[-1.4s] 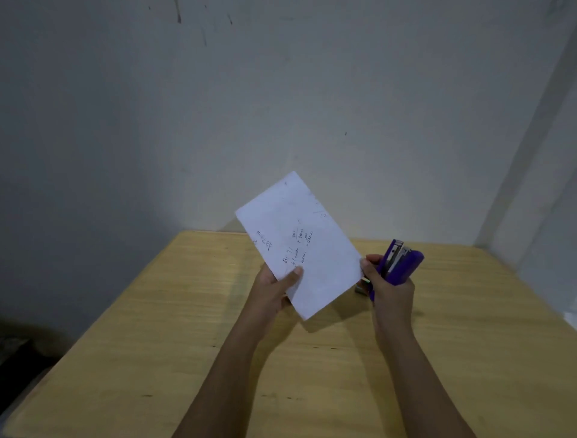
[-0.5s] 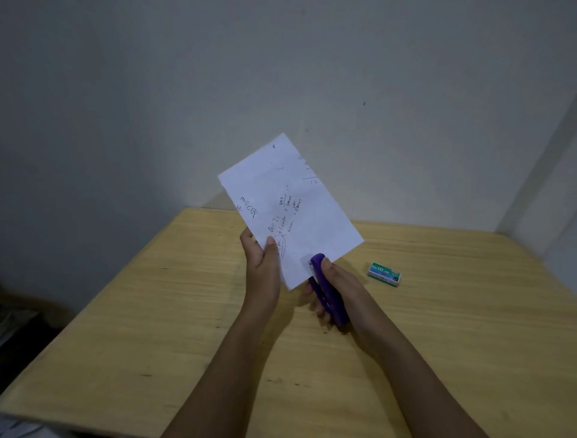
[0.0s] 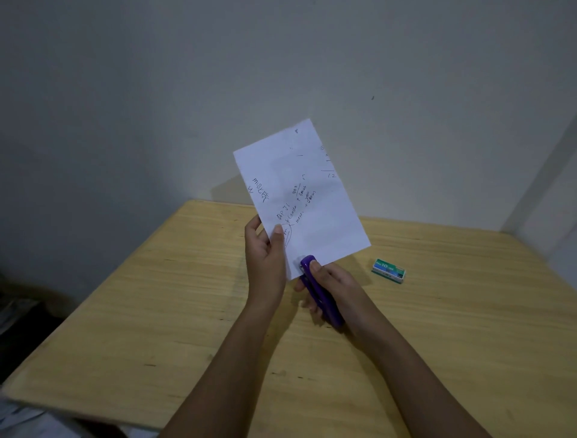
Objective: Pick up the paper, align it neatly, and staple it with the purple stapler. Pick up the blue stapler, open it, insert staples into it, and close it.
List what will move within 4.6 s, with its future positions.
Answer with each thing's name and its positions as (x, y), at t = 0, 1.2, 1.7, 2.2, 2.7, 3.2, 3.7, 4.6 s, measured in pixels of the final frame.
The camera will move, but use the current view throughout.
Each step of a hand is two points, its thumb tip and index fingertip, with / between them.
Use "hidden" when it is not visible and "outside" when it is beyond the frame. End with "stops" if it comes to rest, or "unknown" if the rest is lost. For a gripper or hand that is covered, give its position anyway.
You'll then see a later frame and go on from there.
white paper with handwriting: (301, 199) (290, 194) (287, 195) (250, 215) (203, 233) (206, 234) (206, 229) (206, 229)
purple stapler: (321, 292) (318, 293) (320, 292) (346, 275) (286, 205) (250, 211) (256, 213) (256, 213)
light blue stapler: hidden hidden hidden hidden (272, 216) (272, 216) (272, 216) (282, 199)
left hand: (278, 225)/(268, 211) (278, 224)/(278, 216) (277, 224)/(280, 219) (230, 232)/(233, 222) (171, 227)/(169, 221) (206, 234)/(207, 236) (212, 232)/(203, 220) (211, 220)/(206, 211)
right hand: (310, 262)/(301, 282) (302, 260)/(300, 288) (305, 253)/(301, 289) (344, 251)/(322, 261) (279, 195)/(284, 205) (249, 203)/(252, 206) (272, 204)/(283, 198) (278, 207)/(290, 184)

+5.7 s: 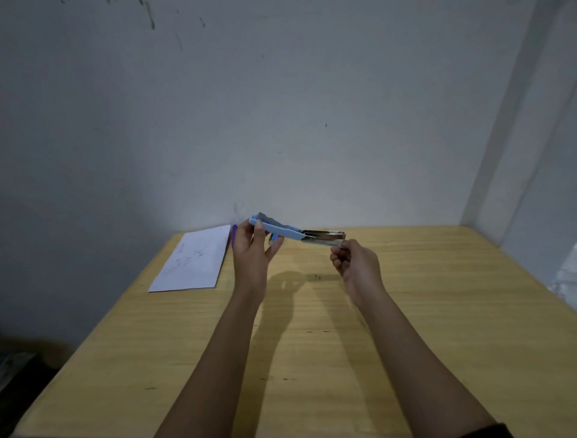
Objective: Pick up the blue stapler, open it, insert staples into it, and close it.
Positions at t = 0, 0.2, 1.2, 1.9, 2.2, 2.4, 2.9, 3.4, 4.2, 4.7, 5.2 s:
light blue stapler: (297, 233) (301, 248) (320, 269) (292, 270) (298, 271) (295, 273) (260, 276) (249, 288) stops
green staple box: (363, 274) (363, 274) (363, 274) (363, 274) (363, 274) (363, 274) (363, 274) (363, 274) (352, 284) (323, 299) (334, 299)
left hand: (258, 221)/(264, 218) (258, 237)/(259, 234) (320, 265)/(314, 293) (320, 263)/(305, 266) (322, 274)/(310, 269) (319, 275)/(308, 269) (287, 256)/(273, 267) (263, 276)/(258, 265) (269, 277)/(262, 263) (316, 301)/(317, 284) (311, 307)/(308, 291)
right hand: (342, 246)/(336, 245) (347, 252)/(336, 253) (338, 258)/(324, 264) (343, 259)/(331, 262) (345, 264)/(330, 262) (348, 265)/(328, 260) (343, 256)/(338, 278) (310, 259)/(312, 268) (353, 288)/(350, 275) (325, 303)/(321, 289) (336, 298)/(330, 287)

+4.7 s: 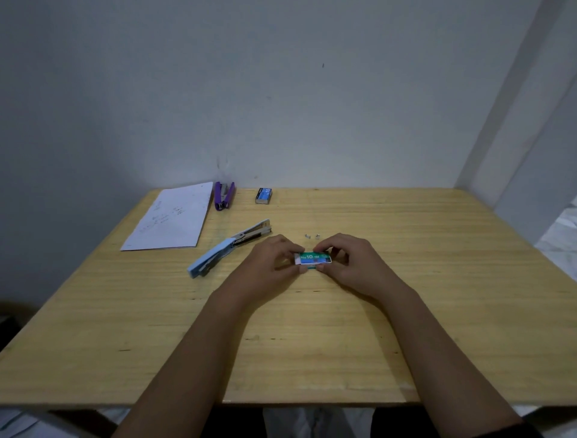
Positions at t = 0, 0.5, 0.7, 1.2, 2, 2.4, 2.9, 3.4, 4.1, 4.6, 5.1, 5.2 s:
light blue stapler: (231, 246) (231, 246) (231, 246) (231, 246) (231, 246) (231, 246) (231, 246) (231, 247) (263, 242) (265, 256) stops
green staple box: (313, 259) (324, 259) (318, 260) (317, 262) (325, 260) (321, 260) (325, 255) stops
small strip of staples: hidden hidden hidden hidden hidden hidden hidden (350, 238) (339, 231) (329, 232) stops
left hand: (306, 261)/(307, 244) (300, 267)/(298, 250) (300, 268)/(297, 250) (299, 267)/(297, 248) (299, 258)/(306, 245) (307, 259)/(309, 249) (316, 262)/(315, 241) (247, 232)/(240, 226) (279, 223)/(280, 220) (302, 234)/(285, 254) (292, 237)/(280, 257) (292, 236)/(283, 255)
right hand: (316, 263)/(312, 249) (327, 258)/(321, 246) (315, 251)/(312, 253) (311, 253)/(308, 254) (343, 242)/(346, 250) (342, 241)/(343, 247) (346, 237)/(347, 243) (354, 232)/(355, 235) (345, 229)/(344, 225) (332, 234)/(332, 230) (330, 231)/(329, 225) (328, 232)/(327, 227)

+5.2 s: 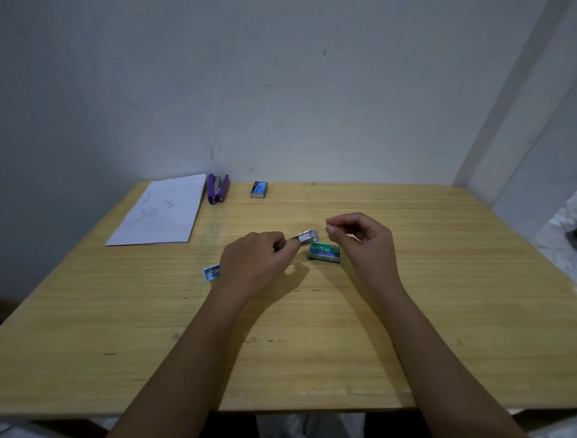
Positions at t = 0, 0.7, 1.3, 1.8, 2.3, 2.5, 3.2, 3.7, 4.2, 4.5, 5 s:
light blue stapler: (262, 254) (263, 255) (263, 257) (263, 257) (262, 256) (262, 256) (272, 251) (311, 226) (313, 235) (306, 229) (247, 188)
small strip of staples: (326, 226) (318, 233) (308, 244) hidden hidden hidden hidden hidden hidden hidden hidden
left hand: (291, 232)/(280, 252) (304, 237)/(284, 257) (299, 239)/(289, 256) (298, 239)/(288, 253) (292, 236)/(283, 256) (292, 237)/(282, 257) (302, 236)/(293, 249) (290, 233)/(286, 217) (309, 238)/(304, 234) (303, 225)/(302, 224) (163, 179)/(160, 187)
right hand: (329, 229)/(328, 224) (319, 234)/(319, 226) (307, 247)/(314, 220) (305, 250)/(308, 219) (313, 246)/(302, 243) (313, 246)/(303, 243) (327, 229)/(321, 228) (364, 224)/(359, 221) (333, 225)/(327, 211) (307, 247)/(312, 209) (240, 200)/(240, 194)

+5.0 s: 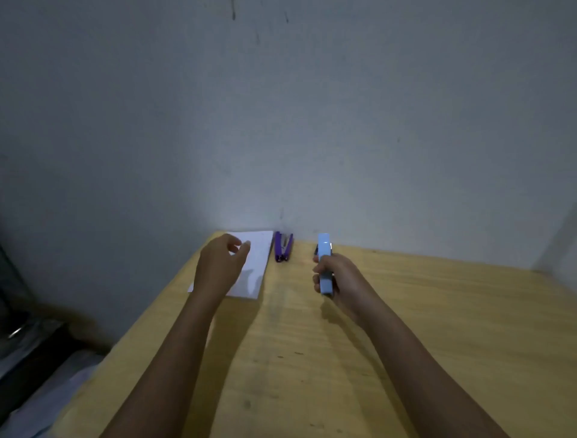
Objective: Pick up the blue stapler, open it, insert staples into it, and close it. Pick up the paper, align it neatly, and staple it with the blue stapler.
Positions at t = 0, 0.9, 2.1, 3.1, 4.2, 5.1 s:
white paper with handwriting: (242, 263) (245, 241) (303, 238) (296, 248) (305, 262) (314, 265)
light blue stapler: (325, 263) (291, 233) (364, 234) (358, 250) (374, 249) (364, 242)
left hand: (247, 241)/(241, 246) (224, 238)/(224, 250) (281, 237)/(277, 237) (277, 246)/(273, 245) (293, 266)/(291, 254) (302, 269)/(300, 260)
right hand: (314, 269)/(314, 265) (267, 239)/(280, 237) (327, 235)/(354, 235) (322, 265)/(348, 251) (339, 252)/(365, 251) (333, 245)/(355, 246)

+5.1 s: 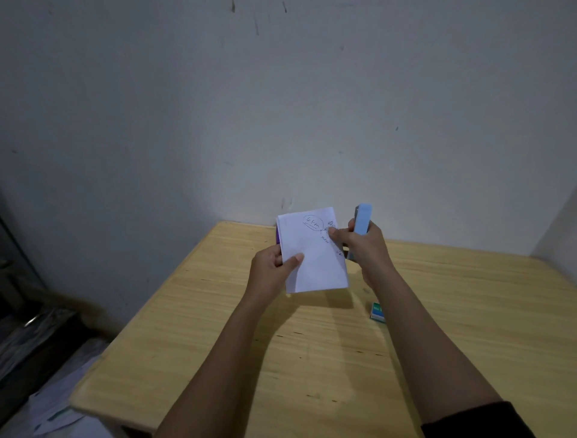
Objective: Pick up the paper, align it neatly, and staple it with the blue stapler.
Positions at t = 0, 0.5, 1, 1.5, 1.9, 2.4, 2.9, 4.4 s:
white paper with handwriting: (312, 250) (321, 260) (300, 239) (308, 224) (323, 221) (306, 220) (321, 220) (261, 237)
light blue stapler: (361, 228) (369, 219) (361, 236) (371, 243) (383, 248) (358, 273) (357, 273) (355, 278)
left hand: (301, 255)/(299, 246) (308, 262)/(307, 252) (293, 247)/(293, 244) (311, 250)/(307, 246) (319, 248)/(316, 247) (307, 248)/(305, 247) (321, 252)/(316, 248) (252, 251)/(256, 257)
right hand: (331, 231)/(352, 231) (339, 222)/(357, 226) (330, 248)/(351, 242) (337, 249)/(359, 246) (346, 248)/(370, 248) (354, 249)/(343, 262) (356, 245)/(341, 255) (352, 265)/(346, 269)

